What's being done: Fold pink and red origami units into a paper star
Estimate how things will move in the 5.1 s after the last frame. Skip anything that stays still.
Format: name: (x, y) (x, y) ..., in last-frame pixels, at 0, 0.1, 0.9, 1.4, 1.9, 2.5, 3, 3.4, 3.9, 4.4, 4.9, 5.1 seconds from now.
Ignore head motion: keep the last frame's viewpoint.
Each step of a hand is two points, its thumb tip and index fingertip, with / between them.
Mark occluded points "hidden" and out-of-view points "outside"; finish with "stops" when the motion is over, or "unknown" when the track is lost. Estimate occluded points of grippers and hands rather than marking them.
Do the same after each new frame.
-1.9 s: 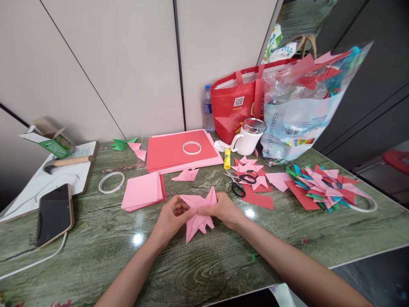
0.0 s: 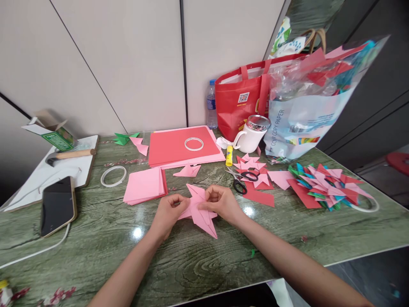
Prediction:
partly assembled pink origami star: (199, 211) (200, 212) (198, 213) (198, 212) (194, 206) (190, 202) (194, 206) (196, 206) (197, 207) (197, 208) stops
folded pink origami unit: (188, 171) (188, 171) (188, 171) (188, 171) (188, 171) (184, 174) (215, 171) (215, 174) (219, 168) (210, 184) (207, 186) (207, 184)
left hand: (194, 200)/(190, 208) (194, 200)/(188, 208) (195, 206)/(201, 195) (198, 207)/(203, 198) (194, 204)/(197, 191) (188, 200)/(191, 186) (192, 203)/(197, 192) (193, 203)/(197, 192) (193, 204)/(199, 193) (196, 206)/(201, 194) (198, 208)/(204, 198) (198, 208)/(204, 197)
right hand: (197, 210)/(208, 201) (198, 210)/(207, 200) (196, 213)/(201, 199) (196, 209)/(200, 198) (203, 190)/(203, 189) (189, 177)/(189, 176) (213, 179)/(218, 166) (215, 184)/(216, 173) (224, 170)/(223, 177) (216, 182)/(217, 175) (211, 188)/(207, 178) (211, 184)/(210, 178)

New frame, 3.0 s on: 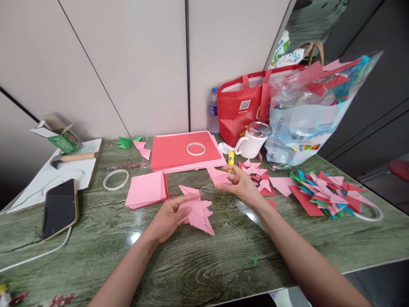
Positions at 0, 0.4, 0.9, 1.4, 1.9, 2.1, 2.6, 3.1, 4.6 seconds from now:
partly assembled pink origami star: (197, 211) (199, 211) (200, 212) (200, 213) (202, 215) (202, 215) (204, 219) (209, 230) (209, 248)
folded pink origami unit: (219, 177) (219, 180) (223, 173) (214, 189) (210, 191) (210, 189) (207, 198) (206, 208) (213, 220)
left hand: (196, 208)/(200, 196) (196, 208)/(201, 197) (197, 209)/(202, 198) (199, 211)/(204, 199) (201, 213)/(207, 203) (201, 213)/(206, 202) (204, 213)/(207, 213) (212, 223)/(209, 230) (208, 236)/(202, 243)
right hand: (216, 184)/(221, 171) (218, 189)/(219, 178) (227, 175)/(226, 182) (219, 187)/(220, 180) (214, 193)/(210, 183) (214, 190)/(213, 183) (209, 198)/(209, 193) (204, 210)/(212, 199) (209, 218)/(206, 216)

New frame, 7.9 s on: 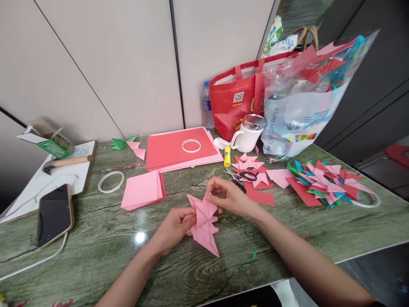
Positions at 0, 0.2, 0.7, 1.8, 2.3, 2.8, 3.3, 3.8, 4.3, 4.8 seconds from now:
partly assembled pink origami star: (203, 229) (202, 228) (199, 217) (198, 217) stops
folded pink origami unit: (207, 208) (206, 209) (210, 190) (210, 201) (214, 203) (214, 205) (212, 205) (212, 205) (221, 193) (225, 199)
left hand: (204, 218)/(205, 228) (203, 216)/(202, 229) (195, 209)/(200, 204) (195, 209)/(199, 205) (196, 209)/(199, 208) (195, 209)/(199, 207) (197, 210)/(201, 210) (197, 211)/(202, 210) (196, 211)/(201, 209) (196, 210)/(199, 208)
right hand: (206, 199)/(209, 197) (205, 201)/(202, 200) (215, 189)/(208, 177) (210, 194)/(204, 188) (209, 198)/(205, 190) (209, 201)/(204, 193) (207, 203)/(203, 194) (207, 203)/(203, 193) (212, 181)/(208, 188) (213, 191)/(208, 186)

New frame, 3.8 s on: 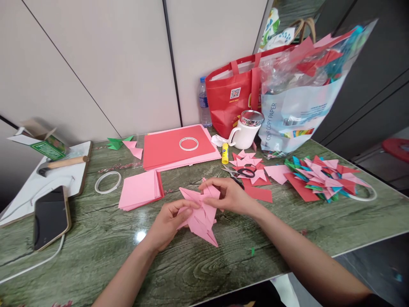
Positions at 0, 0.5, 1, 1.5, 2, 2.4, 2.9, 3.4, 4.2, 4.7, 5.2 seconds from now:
folded pink origami unit: (209, 203) (219, 191) (222, 197) (215, 205) (213, 206) (213, 204) (210, 205) (211, 203) (210, 204) (209, 203) (208, 200)
left hand: (194, 210)/(199, 209) (192, 210)/(198, 208) (192, 209)/(197, 207) (191, 208)/(194, 205) (193, 209)/(196, 206) (193, 209)/(196, 206) (195, 210)/(198, 200) (194, 209)/(195, 198) (196, 212)/(198, 200) stops
right hand: (204, 202)/(200, 191) (209, 180)/(205, 187) (210, 189)/(205, 184) (203, 197)/(202, 189) (204, 201)/(202, 193) (204, 198)/(203, 190) (204, 201)/(202, 195) (205, 198)/(204, 191) (203, 201)/(203, 193) (203, 194)/(201, 193) (203, 203)/(200, 192)

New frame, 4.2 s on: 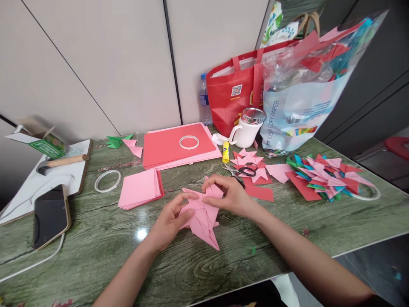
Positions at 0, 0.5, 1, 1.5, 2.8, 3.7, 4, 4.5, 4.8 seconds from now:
partly assembled pink origami star: (200, 222) (199, 221) (199, 220) (198, 219) (195, 216) (195, 215) (196, 215) (193, 211) (192, 208)
left hand: (196, 211)/(198, 199) (196, 210)/(199, 198) (195, 210)/(200, 198) (193, 208)/(198, 196) (192, 207)/(194, 195) (192, 206)/(194, 194) (192, 205)/(195, 194) (190, 203)/(193, 194) (189, 201)/(190, 191)
right hand: (204, 200)/(204, 192) (203, 193)/(202, 192) (203, 202)/(200, 191) (202, 205)/(200, 193) (203, 185)/(203, 191) (203, 193)/(202, 193) (202, 192)/(200, 192) (203, 187)/(201, 189) (205, 183)/(202, 185)

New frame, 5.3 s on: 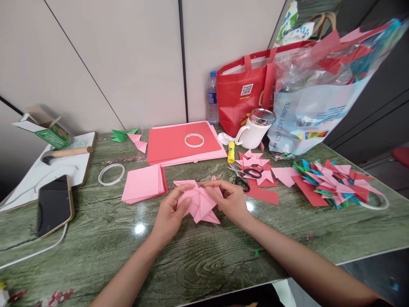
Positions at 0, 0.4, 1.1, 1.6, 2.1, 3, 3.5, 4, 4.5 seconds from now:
partly assembled pink origami star: (196, 206) (197, 207) (199, 207) (200, 209) (200, 209) (204, 207) stops
left hand: (193, 198)/(194, 187) (196, 200)/(197, 189) (197, 201)/(198, 190) (197, 202)/(200, 193) (198, 203)/(202, 190) (199, 204)/(206, 195) (199, 204)/(206, 194) (199, 203)/(204, 194) (199, 203)/(203, 192)
right hand: (207, 188)/(202, 186) (208, 187)/(203, 185) (209, 185)/(204, 183) (209, 188)/(205, 185) (207, 190)/(205, 187) (207, 187)/(208, 189) (205, 188)/(204, 188) (204, 189)/(204, 192) (202, 190)/(205, 194)

